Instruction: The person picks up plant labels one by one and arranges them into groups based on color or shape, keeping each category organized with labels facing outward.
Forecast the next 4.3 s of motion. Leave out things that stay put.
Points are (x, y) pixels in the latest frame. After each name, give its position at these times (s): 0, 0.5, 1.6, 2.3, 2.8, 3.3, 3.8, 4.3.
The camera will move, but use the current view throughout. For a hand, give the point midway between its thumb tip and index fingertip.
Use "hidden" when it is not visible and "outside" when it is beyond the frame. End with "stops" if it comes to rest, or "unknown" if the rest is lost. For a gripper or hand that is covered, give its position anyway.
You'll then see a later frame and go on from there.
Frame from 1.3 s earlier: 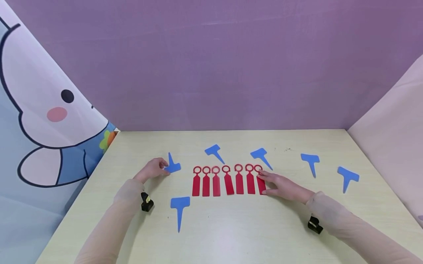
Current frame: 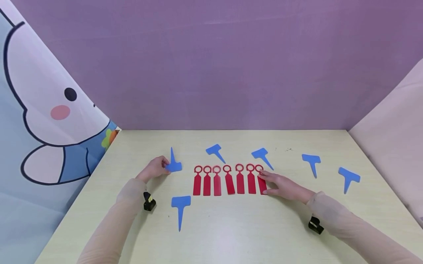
blue T-shaped plant label: (174, 165) (176, 165) (179, 167) (185, 179) (190, 187) (193, 189) (194, 191) (198, 193)
left hand: (168, 169) (168, 165) (174, 159) (184, 167) (191, 175) (192, 179) (194, 182) (197, 184)

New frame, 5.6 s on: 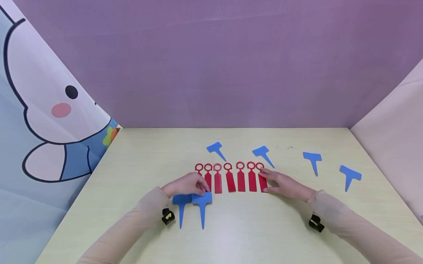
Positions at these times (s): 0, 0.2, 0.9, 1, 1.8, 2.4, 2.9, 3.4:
left hand: (206, 194) (206, 194) (207, 195) (207, 195) (207, 182) (208, 166) (211, 155) unknown

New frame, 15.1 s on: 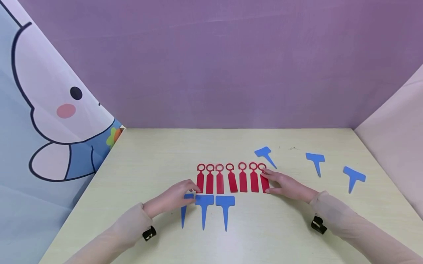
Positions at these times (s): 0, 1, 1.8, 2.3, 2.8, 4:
left hand: (197, 199) (186, 207) stops
right hand: (263, 184) (263, 184) (263, 184) (263, 176) (267, 161) unknown

